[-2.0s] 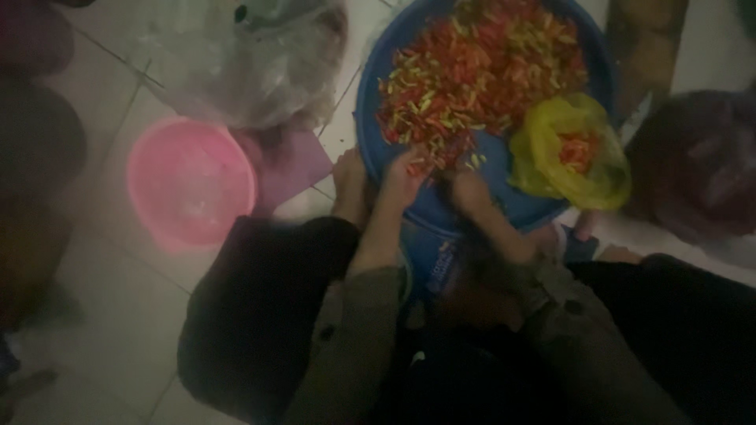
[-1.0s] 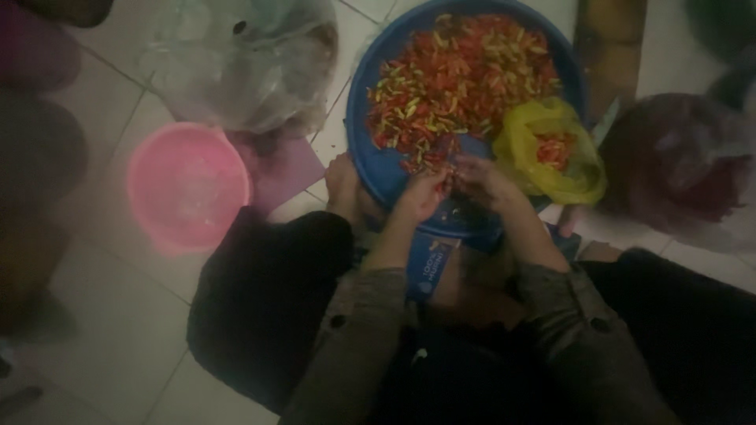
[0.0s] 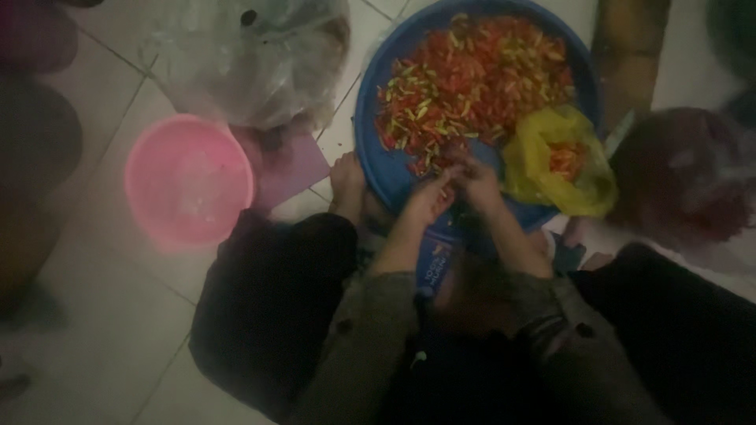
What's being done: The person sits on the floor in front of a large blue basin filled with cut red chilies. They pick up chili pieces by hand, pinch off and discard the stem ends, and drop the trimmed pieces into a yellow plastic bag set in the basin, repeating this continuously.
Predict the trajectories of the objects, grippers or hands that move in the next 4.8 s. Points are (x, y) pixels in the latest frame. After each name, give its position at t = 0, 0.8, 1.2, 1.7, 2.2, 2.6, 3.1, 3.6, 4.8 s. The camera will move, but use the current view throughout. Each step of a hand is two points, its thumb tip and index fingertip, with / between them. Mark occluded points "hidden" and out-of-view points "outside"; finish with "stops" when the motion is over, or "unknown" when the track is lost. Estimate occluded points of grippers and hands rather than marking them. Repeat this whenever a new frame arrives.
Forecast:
handful of red chili pieces: (445, 192) (425, 172) (420, 194) (430, 196) (429, 187) (459, 163) (453, 189) (441, 169) (454, 168)
left hand: (449, 163)/(451, 171) (420, 150)/(430, 146) (424, 168)/(425, 171) (428, 166)/(433, 169) (430, 162)/(432, 161) (469, 143)/(470, 139) (464, 171)/(468, 170) (445, 146)/(454, 144) (461, 140)/(464, 141)
right hand: (451, 173)/(448, 152) (458, 178)/(458, 172) (453, 178)/(454, 176) (468, 171)/(466, 165) (451, 155)/(455, 138) (474, 142)/(468, 135) (474, 168)/(468, 151) (468, 183)/(475, 182) (485, 169)/(484, 148)

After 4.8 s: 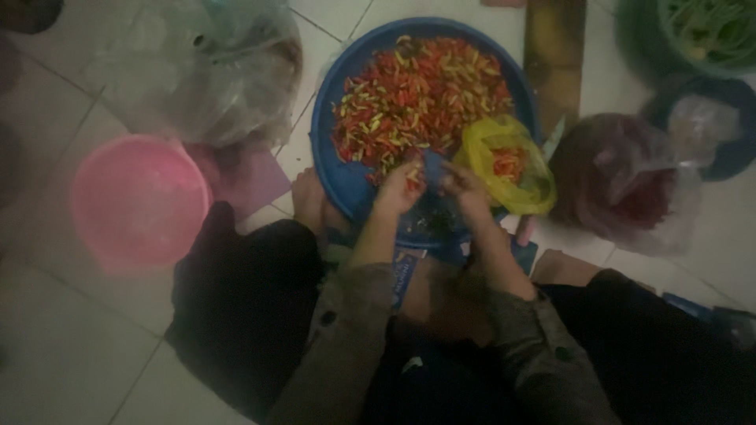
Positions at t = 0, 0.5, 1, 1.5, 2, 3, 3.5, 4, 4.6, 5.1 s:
handful of red chili pieces: (413, 181) (503, 155) hidden hidden hidden hidden hidden hidden hidden hidden
small bunch of chili pieces: hidden hidden hidden hidden hidden hidden hidden (445, 203) (466, 215) (456, 214)
left hand: (418, 154)/(421, 155) (508, 126)/(521, 128) (380, 146)/(380, 138) (403, 166)/(402, 157) (441, 187)/(440, 194) (449, 223)/(444, 229) (406, 199)/(407, 196) (435, 185)/(441, 193) (437, 199)/(439, 189) (424, 203)/(421, 204)
right hand: (442, 180)/(439, 161) (446, 207)/(450, 205) (422, 194)/(419, 188) (423, 189)/(425, 173) (438, 179)/(443, 163) (519, 150)/(523, 135) (480, 168)/(482, 157) (429, 197)/(424, 196) (465, 187)/(457, 188) (459, 193)/(454, 188)

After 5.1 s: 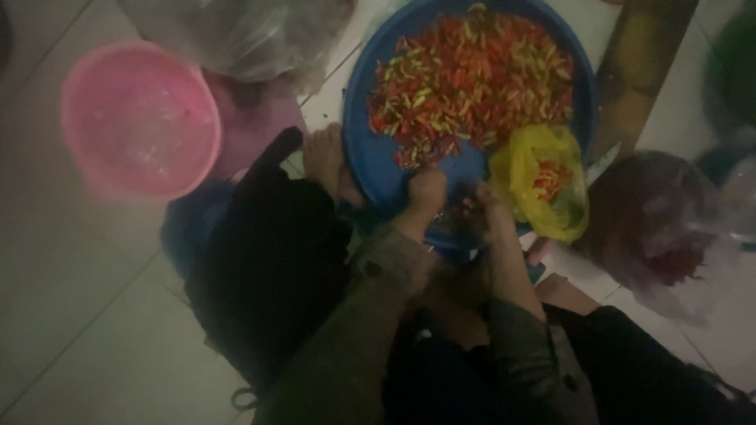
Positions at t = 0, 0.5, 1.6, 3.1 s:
small bunch of chili pieces: (471, 207) (488, 179) stops
left hand: (442, 187)/(438, 187) (492, 150)/(489, 161) (434, 158)/(434, 145) (452, 159)/(453, 152)
right hand: (480, 187)/(477, 179) (491, 165)/(487, 155) (487, 169)/(483, 162) (478, 166)/(477, 161)

